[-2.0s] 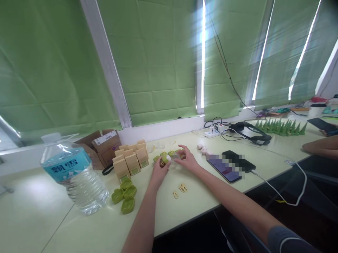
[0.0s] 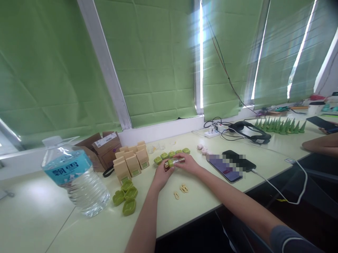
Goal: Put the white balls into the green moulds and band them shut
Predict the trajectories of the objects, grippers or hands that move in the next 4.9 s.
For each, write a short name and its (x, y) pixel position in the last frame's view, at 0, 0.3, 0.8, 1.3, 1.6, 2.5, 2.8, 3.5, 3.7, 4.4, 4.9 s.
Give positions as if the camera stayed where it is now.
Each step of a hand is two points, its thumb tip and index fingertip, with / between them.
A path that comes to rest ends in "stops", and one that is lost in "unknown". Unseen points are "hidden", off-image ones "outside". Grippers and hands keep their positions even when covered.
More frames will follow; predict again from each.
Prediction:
clear plastic cup: (176, 161) (176, 161) hidden hidden hidden (173, 166) (174, 168) (177, 167) (177, 166) (176, 165) (174, 165)
left hand: (175, 167)/(171, 160) (175, 167)/(171, 160) (175, 167)/(171, 159) (177, 167)/(174, 159) (177, 168)/(173, 158) (171, 161)/(171, 161) (172, 161)/(172, 165) (174, 164)/(173, 158) (172, 165)/(173, 160) (174, 167)/(176, 169) (160, 161)/(159, 158)
right hand: (175, 165)/(173, 158) (175, 165)/(173, 159) (174, 163)/(171, 158) (174, 164)/(171, 160) (174, 160)/(173, 160) (172, 171)/(173, 164) (173, 171)/(176, 167) (174, 169)/(172, 158) (178, 169)/(175, 158) (176, 162)/(177, 166) (186, 153)/(183, 149)

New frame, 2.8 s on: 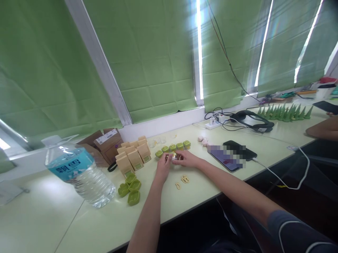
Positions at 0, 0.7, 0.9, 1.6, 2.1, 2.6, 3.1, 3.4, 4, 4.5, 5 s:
green mould with clear cup: (159, 154) (159, 154) (159, 154) (159, 154) (159, 154) (162, 156) (167, 155) stops
green mould with clear cup: (187, 145) (187, 145) (187, 145) (187, 145) (188, 145) (189, 146) (183, 151) stops
clear plastic cup: hidden hidden hidden hidden hidden hidden hidden hidden hidden (160, 143) (157, 136)
left hand: (172, 155)/(172, 158) (174, 158)/(173, 152) (173, 158)/(173, 154) (175, 160)/(176, 162) (160, 155)/(159, 152) (163, 159)/(161, 155) (166, 158)/(165, 153) (166, 157)/(164, 155) (159, 157)/(160, 158) (163, 158)/(163, 157) (162, 159)/(163, 158)
right hand: (173, 164)/(177, 160) (175, 162)/(173, 151) (179, 162)/(175, 151) (177, 155)/(178, 159) (186, 146)/(183, 142) (190, 145)/(190, 144) (183, 149)/(183, 148) (184, 149)/(183, 148) (176, 140)/(175, 140) (163, 145)/(162, 141) (159, 136)/(158, 135)

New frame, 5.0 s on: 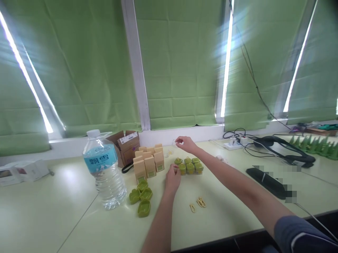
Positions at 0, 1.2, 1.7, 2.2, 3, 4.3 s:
clear plastic cup: (177, 144) (195, 174) (198, 176) (198, 176) (198, 176) hidden
green mould: (146, 195) (146, 195) (146, 193) (147, 192) (191, 167) (191, 171)
yellow band clip: (200, 203) (200, 203) (200, 203) (199, 200) (201, 165) (196, 170)
left hand: (177, 170)/(178, 169) (193, 176)/(194, 177) (171, 178)/(172, 174) (149, 187)/(150, 189) (191, 166)/(185, 169) (190, 171)/(188, 164)
right hand: (178, 145)/(177, 144) (198, 177)/(198, 179) (201, 197)/(199, 196) (200, 200)/(199, 198) (201, 166)/(198, 164) (197, 172)/(194, 169)

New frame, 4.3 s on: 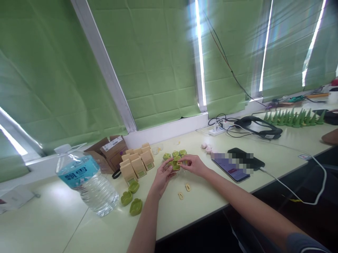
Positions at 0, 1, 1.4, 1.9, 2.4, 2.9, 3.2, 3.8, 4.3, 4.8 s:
left hand: (173, 166)/(173, 159) (178, 169)/(176, 161) (178, 170)/(177, 162) (180, 170)/(177, 162) (176, 166)/(176, 164) (177, 167)/(177, 167) (177, 167)/(178, 167) (177, 168)/(177, 169) (179, 168)/(178, 170) (176, 166)/(176, 168)

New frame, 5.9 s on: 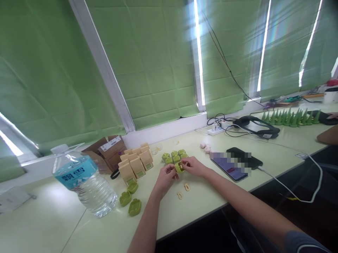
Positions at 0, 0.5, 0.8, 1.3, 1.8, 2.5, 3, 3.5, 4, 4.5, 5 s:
left hand: (178, 168)/(178, 171) (179, 168)/(178, 171) (179, 168)/(178, 170) (177, 166)/(175, 169) (175, 165)/(174, 168) (178, 167)/(176, 170) (176, 166)/(175, 168) (178, 168)/(178, 165) (182, 172)/(179, 164) stops
right hand: (181, 165)/(182, 169) (180, 164)/(182, 168) (180, 163)/(181, 167) (180, 163)/(182, 167) (180, 165)/(181, 167) (180, 173)/(183, 172) (179, 172)/(183, 173) (181, 169)/(186, 170) stops

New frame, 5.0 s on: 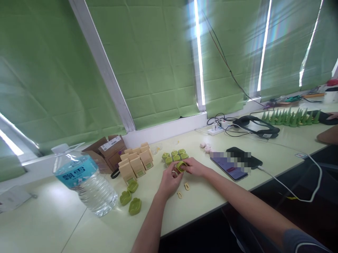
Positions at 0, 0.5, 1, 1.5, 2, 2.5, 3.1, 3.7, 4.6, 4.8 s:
green mould: (181, 167) (182, 167) (179, 165) (179, 167) (177, 166) (177, 166) (178, 167) (174, 165) stops
white ball: (207, 149) (207, 149) (207, 149) (207, 149) (207, 149) hidden hidden hidden (185, 164) (181, 162)
left hand: (183, 172)/(180, 164) (183, 173)/(181, 164) (180, 171)/(179, 164) (180, 169)/(180, 168) (176, 167)/(176, 167) (176, 166)/(174, 169) (177, 168)/(175, 169) (173, 167)/(172, 166) (174, 167)/(172, 162) (174, 167)/(173, 163)
right hand: (181, 167)/(184, 170) (181, 168)/(184, 171) (180, 167)/(181, 169) (181, 169)/(183, 172) (180, 172)/(181, 172) (193, 150)/(192, 149) (200, 153)/(198, 147) (196, 157)/(193, 152) (182, 168)/(183, 161) (181, 169)/(180, 160)

